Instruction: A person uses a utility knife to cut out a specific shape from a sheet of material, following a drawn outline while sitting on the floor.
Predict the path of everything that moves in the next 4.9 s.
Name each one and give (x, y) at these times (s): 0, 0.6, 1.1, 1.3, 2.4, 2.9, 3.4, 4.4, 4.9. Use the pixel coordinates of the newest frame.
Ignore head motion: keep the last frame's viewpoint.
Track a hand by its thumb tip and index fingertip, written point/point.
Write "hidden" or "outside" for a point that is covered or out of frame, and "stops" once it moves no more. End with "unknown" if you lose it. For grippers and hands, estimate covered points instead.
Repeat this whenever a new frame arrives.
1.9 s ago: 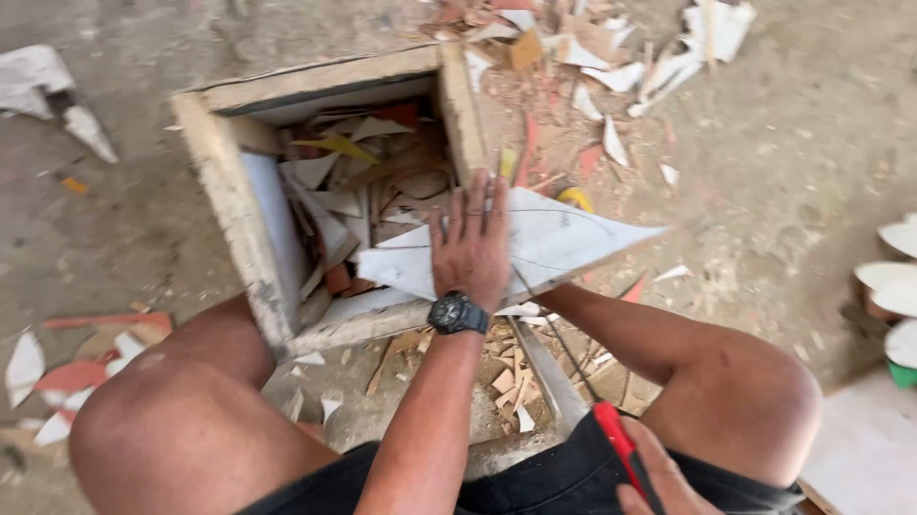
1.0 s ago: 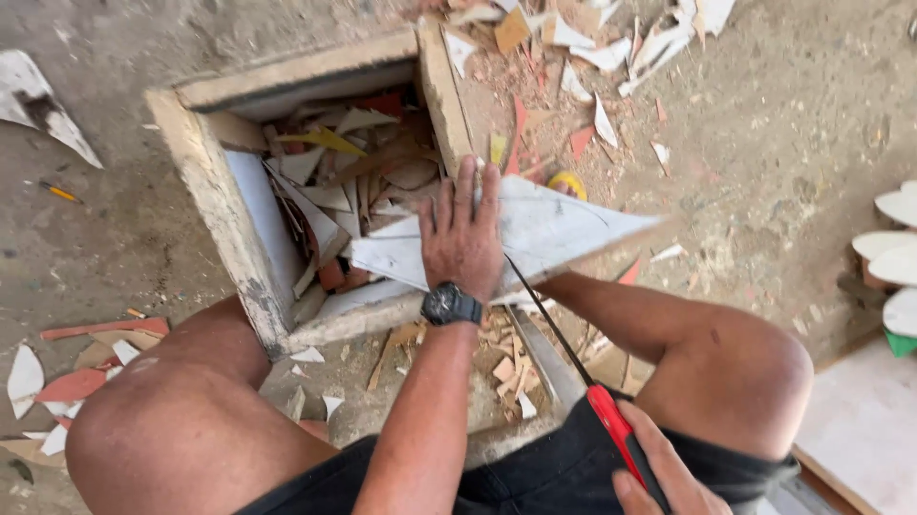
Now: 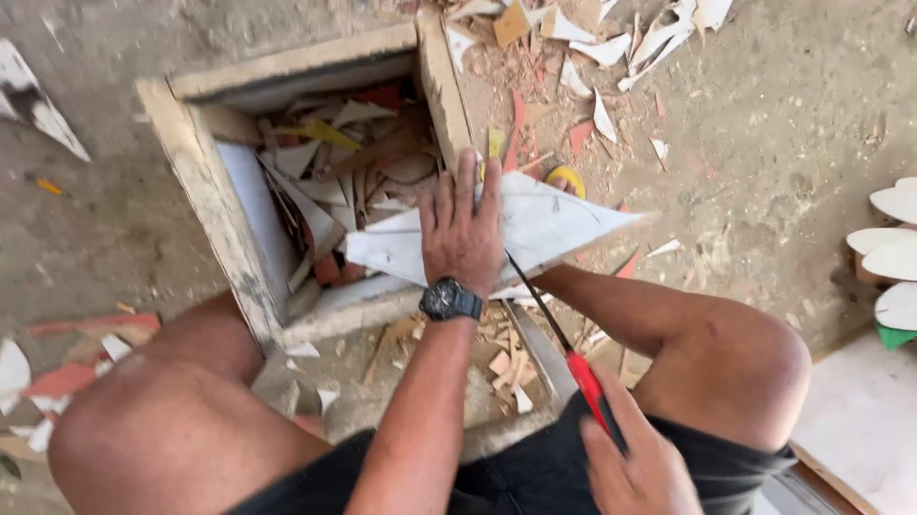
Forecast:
red-handled keyhole saw: (579, 368) (567, 325) (570, 344) (612, 394) (600, 402) (583, 398) (577, 397) (552, 322) (544, 334)
white pointed board with drawn outline: (499, 232) (498, 223) (500, 219) (505, 214) (509, 228) (490, 233) (491, 229) (506, 223) (490, 233)
left hand: (494, 198)/(490, 160) (498, 208)/(487, 166) (501, 199)/(488, 157) (504, 198)/(488, 155) (508, 210)/(494, 165) (489, 213)/(472, 168) (492, 206)/(474, 163) (504, 199)/(491, 158) (495, 208)/(475, 166)
right hand: (592, 438)/(591, 375) (584, 385)/(586, 325) (585, 419)/(593, 349) (620, 468)/(627, 401) (620, 478)/(625, 413) (603, 475)/(608, 408) (595, 468)/(600, 405) (558, 383)/(568, 324) (551, 389)/(554, 335)

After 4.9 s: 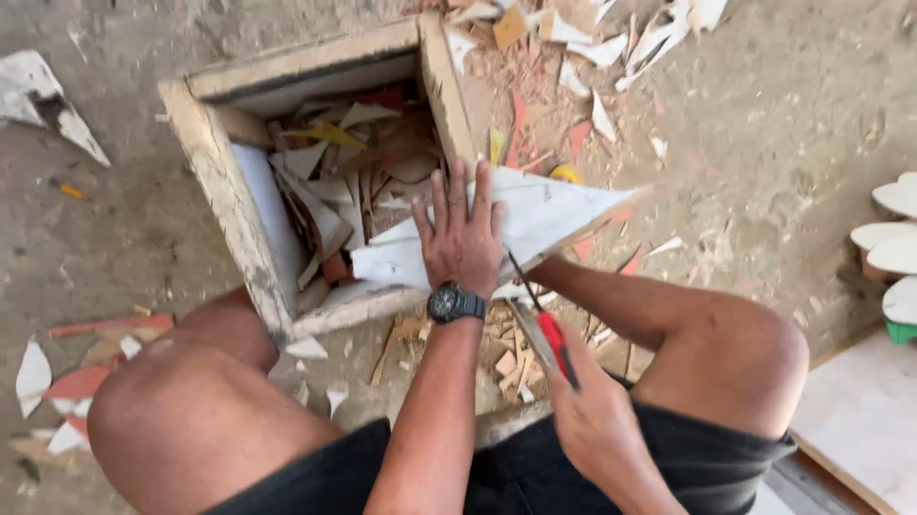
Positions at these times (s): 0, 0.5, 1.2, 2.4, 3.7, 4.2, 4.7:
red-handled keyhole saw: (547, 325) (525, 288) (520, 281) (527, 297) (520, 277) (522, 266) (519, 261)
white pointed board with drawn outline: (496, 229) (493, 222) (493, 217) (493, 215) (492, 215) (479, 211) (483, 208)
right hand: (554, 377)/(557, 326) (532, 342)/(535, 285) (527, 338)/(537, 283) (530, 354)/(539, 293) (526, 329)/(533, 273) (535, 312)/(536, 257) (528, 306)/(533, 256)

